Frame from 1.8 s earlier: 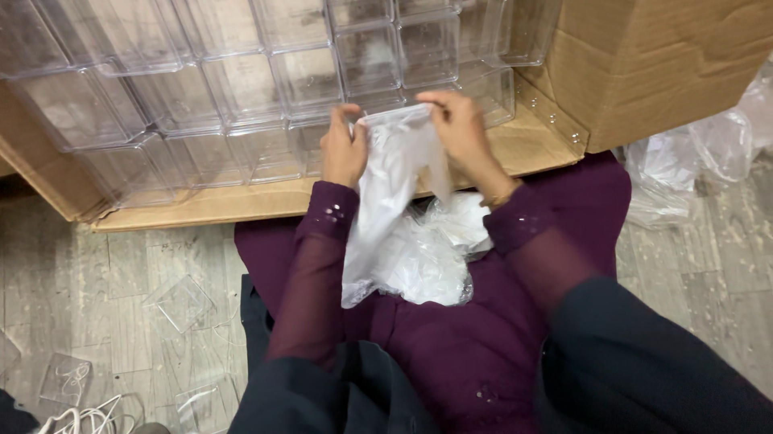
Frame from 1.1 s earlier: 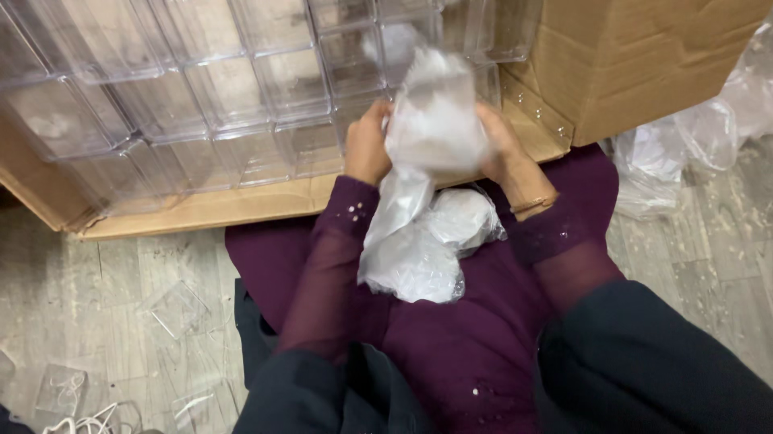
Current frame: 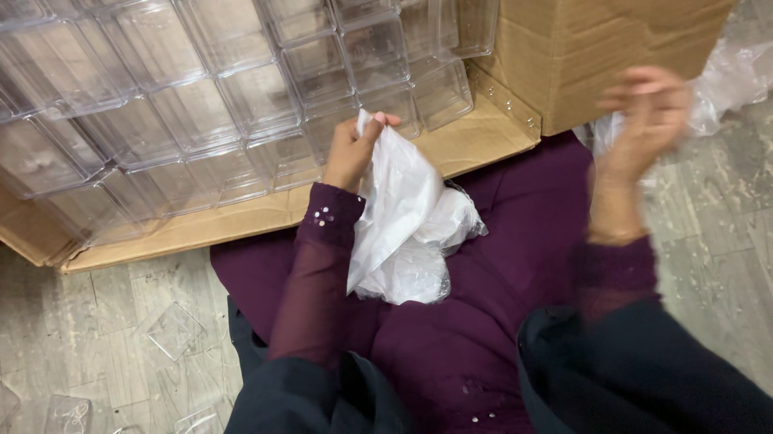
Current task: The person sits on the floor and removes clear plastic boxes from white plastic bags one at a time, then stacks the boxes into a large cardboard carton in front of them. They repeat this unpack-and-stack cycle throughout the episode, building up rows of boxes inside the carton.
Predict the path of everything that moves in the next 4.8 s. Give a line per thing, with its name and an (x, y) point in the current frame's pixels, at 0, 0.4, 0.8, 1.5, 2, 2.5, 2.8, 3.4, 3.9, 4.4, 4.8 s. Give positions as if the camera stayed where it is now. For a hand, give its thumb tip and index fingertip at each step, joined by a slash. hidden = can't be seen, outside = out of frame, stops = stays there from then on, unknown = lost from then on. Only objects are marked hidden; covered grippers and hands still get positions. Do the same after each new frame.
bunch of white plastic bags: (393, 199) (395, 216) (394, 221) (416, 184) (400, 250) (390, 237) (405, 217) (411, 211) (400, 224) (426, 204) (425, 205)
translucent plastic bag: hidden hidden (409, 160) (445, 121) (473, 184) (452, 215) (690, 130) (653, 120) stops
clear plastic box: (442, 94) (442, 94) (442, 94) (448, 88) (476, 191) (456, 233) (687, 130) hidden hidden hidden hidden
translucent plastic bag: hidden hidden hidden hidden hidden hidden hidden hidden (423, 158) (454, 124) (448, 123)
clear plastic box: (469, 24) (469, 24) (469, 24) (469, 24) (469, 24) (469, 24) (469, 24) (469, 24) (469, 24) (446, 72) (446, 89)
left hand: (382, 117)/(396, 125) (397, 126)/(399, 122) (391, 123)/(398, 133) (414, 101)/(414, 81) (424, 152)/(427, 155) (458, 100)/(450, 104) (413, 128)/(417, 107) (420, 123)/(418, 114) (389, 111)/(395, 121) (415, 109)/(414, 82) (413, 92)/(411, 81)
right hand: (637, 83)/(634, 78) (419, 136)/(419, 133) (430, 122)/(421, 129) (484, 77)/(474, 60) (502, 155)/(497, 149) (504, 160)/(472, 164) (759, 158)/(735, 141) (447, 134)/(449, 112) (471, 113)/(464, 135) (465, 64)/(435, 49) (487, 95)/(467, 65)

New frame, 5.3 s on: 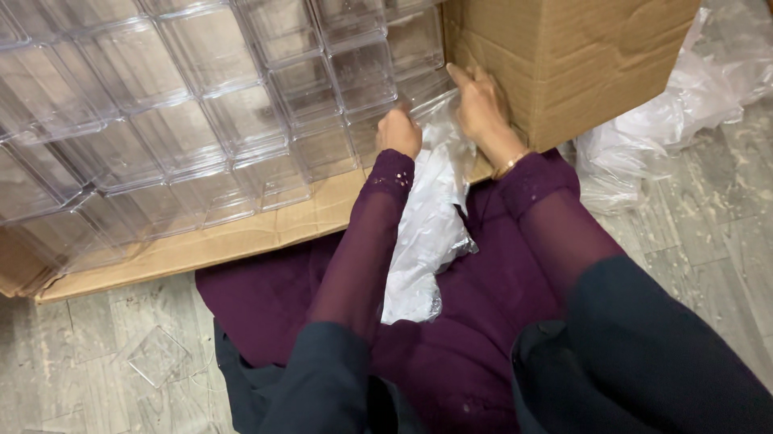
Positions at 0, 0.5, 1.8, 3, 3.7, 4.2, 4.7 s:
bunch of white plastic bags: (425, 211) (401, 228) (383, 241) (344, 247) (360, 232) (358, 240) (357, 243)
translucent plastic bag: (442, 133) (436, 156) (447, 224) (597, 147) hidden hidden hidden
clear plastic box: (435, 102) (436, 132) (447, 224) hidden hidden hidden hidden
clear plastic box: hidden hidden hidden (370, 133) (406, 141) (365, 157) (373, 169)
left hand: (409, 117)/(407, 99) (394, 115)/(394, 115) (425, 130)/(425, 119) (334, 174)/(339, 167) (336, 153)/(348, 149) (327, 146)/(359, 134) (331, 149)/(365, 146)
right hand: (470, 102)/(450, 63) (478, 94)/(461, 78) (484, 169)/(453, 157) (661, 115)/(679, 101) (408, 127)/(410, 110) (422, 127)/(429, 95) (392, 202)/(392, 145)

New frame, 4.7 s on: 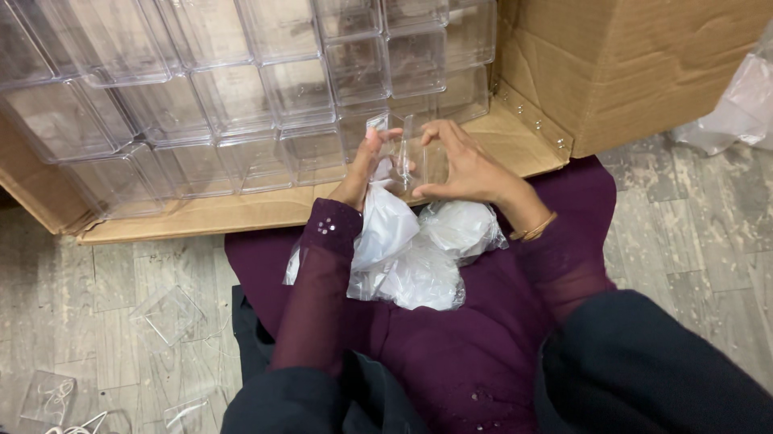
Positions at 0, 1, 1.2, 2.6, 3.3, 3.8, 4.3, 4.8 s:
bunch of white plastic bags: (380, 229) (383, 232) (382, 228) (391, 236) (391, 229) (386, 246) (371, 219) (309, 237)
clear plastic box: (408, 157) (405, 151) (410, 147) (420, 135) (420, 135) (436, 161) (435, 220) (648, 191)
translucent plastic bag: hidden hidden hidden (416, 189) (452, 177) (443, 135) (428, 201) (646, 186)
left hand: (369, 132)/(400, 135) (376, 133)/(403, 138) (377, 127)/(392, 123) (371, 128)/(374, 140) (387, 127)/(395, 132) (400, 156)/(400, 163) (393, 113)/(380, 109) (219, 138)/(190, 126)
right hand: (421, 192)/(428, 136) (414, 197)/(406, 105) (416, 189)/(419, 97) (463, 118)/(460, 136) (464, 119)/(457, 120) (462, 151)/(457, 147) (472, 161)/(454, 164) (700, 198)/(677, 188)

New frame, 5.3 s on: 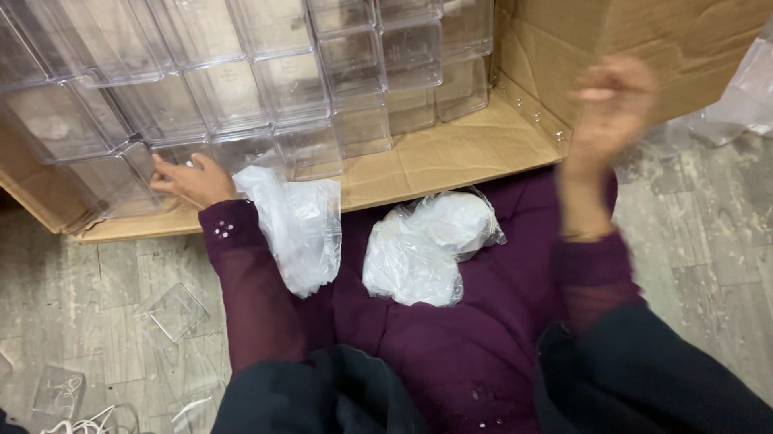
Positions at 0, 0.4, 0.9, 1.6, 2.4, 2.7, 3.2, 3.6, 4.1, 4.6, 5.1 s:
bunch of white plastic bags: (300, 229) (311, 232) (315, 247) (290, 250) (290, 261) (302, 270) (358, 235) (343, 245) (247, 259) (350, 255) (363, 257)
clear plastic box: (309, 151) (317, 152) (412, 133) (422, 116) stops
clear plastic box: (248, 157) (248, 157) (248, 157) (248, 157) (418, 127) (478, 101) (473, 97) stops
clear plastic box: (187, 166) (196, 169) (192, 170) (193, 167) (210, 165) (296, 168) (366, 138) (360, 139) stops
clear plastic box: (121, 181) (121, 181) (121, 181) (121, 181) (121, 181) (121, 181) (121, 181) (121, 181) (131, 173) (345, 147) (372, 166)
left hand: (191, 153)/(146, 149) (208, 167)/(169, 151) (226, 170)/(183, 154) (199, 182)/(166, 163) (227, 152)/(189, 150) (291, 171)/(269, 148) (360, 139)/(339, 125) (322, 141)/(301, 128) (184, 169)/(83, 165) (366, 175)/(314, 126) (385, 177)/(346, 139)
right hand: (585, 96)/(605, 81) (337, 169)/(348, 125) (425, 143)/(424, 105) (317, 156)/(317, 128) (451, 137)/(453, 81) (496, 106)/(502, 67) (483, 106)/(491, 74) (482, 99)/(508, 53) (499, 85)/(519, 38) (374, 183)/(372, 97) (390, 189)/(378, 114)

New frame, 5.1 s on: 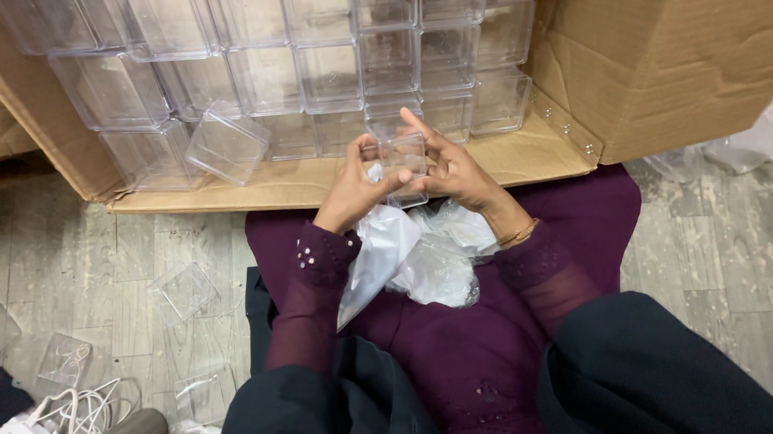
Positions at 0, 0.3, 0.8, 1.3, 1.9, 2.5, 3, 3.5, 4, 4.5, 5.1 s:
bunch of white plastic bags: (377, 253) (380, 254) (403, 248) (263, 263) (311, 248) (294, 257) (298, 252) (252, 248) (292, 252) (278, 256) (286, 251)
clear plastic box: (401, 163) (407, 161) (416, 132) (445, 132) stops
clear plastic box: (227, 145) (227, 145) (227, 145) (232, 147) (399, 127) (502, 123) stops
clear plastic box: (151, 158) (151, 158) (151, 158) (151, 158) (151, 158) (244, 147) (328, 142) stops
clear plastic box: (115, 92) (115, 92) (115, 92) (115, 92) (115, 92) (115, 92) (200, 150) (214, 148) (278, 142) (220, 143) (231, 143)
left hand: (408, 175)/(370, 135) (414, 174)/(373, 140) (441, 171)/(374, 113) (236, 175)/(186, 120) (300, 161)/(288, 140) (278, 160)/(187, 132) (242, 159)/(205, 142) (213, 154)/(167, 142) (285, 152)/(281, 152) (236, 153)/(188, 149) (275, 157)/(190, 121)
right hand: (414, 188)/(407, 113) (416, 179)/(407, 114) (424, 157)/(449, 110) (457, 135)/(471, 106) (405, 135)/(419, 91) (495, 121)/(521, 78) (494, 119)/(527, 75) (494, 115)/(529, 72) (446, 140)/(483, 67) (402, 168)/(397, 96) (385, 163)/(399, 70)

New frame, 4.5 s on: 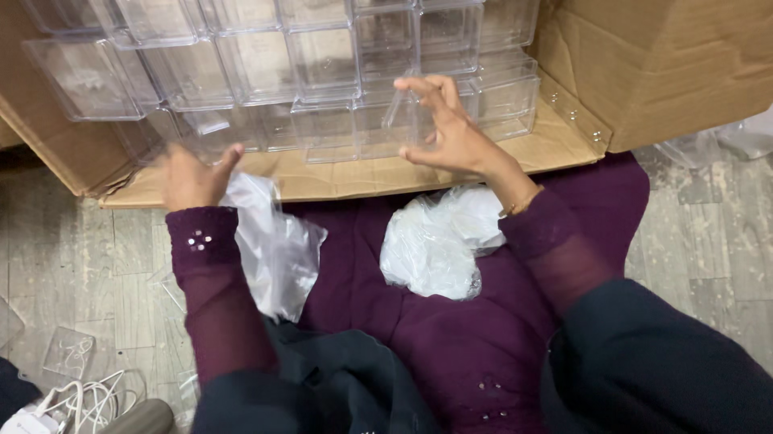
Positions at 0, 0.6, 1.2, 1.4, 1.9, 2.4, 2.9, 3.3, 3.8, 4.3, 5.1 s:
bunch of white plastic bags: (278, 247) (286, 242) (292, 242) (307, 241) (319, 236) (324, 235) (325, 238) (295, 210) (289, 219) (297, 239) (293, 233)
clear plastic box: (211, 135) (225, 134) (251, 124) (325, 141) (338, 132) (342, 139) (345, 145) (329, 144) stops
clear plastic box: hidden hidden hidden hidden (261, 68) (261, 68) (261, 68) (261, 68) (284, 76) (397, 54) (489, 115)
clear plastic box: hidden hidden hidden hidden (192, 77) (192, 77) (192, 77) (187, 92) (202, 100) (213, 116) (255, 142)
left hand: (232, 143)/(182, 139) (273, 146)/(183, 110) (259, 135)/(241, 128) (280, 131)/(321, 121) (309, 130)/(344, 130) (317, 133)/(352, 132) (323, 141)/(351, 139) (219, 111)/(240, 128) (195, 116)/(224, 126) (196, 127)/(198, 119) (263, 126)/(233, 92)
right hand: (402, 157)/(396, 81) (384, 153)/(398, 54) (377, 167)/(387, 59) (368, 175)/(376, 60) (352, 178)/(348, 70) (359, 183)/(347, 81) (360, 188)/(347, 87) (333, 178)/(328, 137) (331, 111)/(333, 62) (410, 60)/(415, 19) (487, 132)/(488, 70)

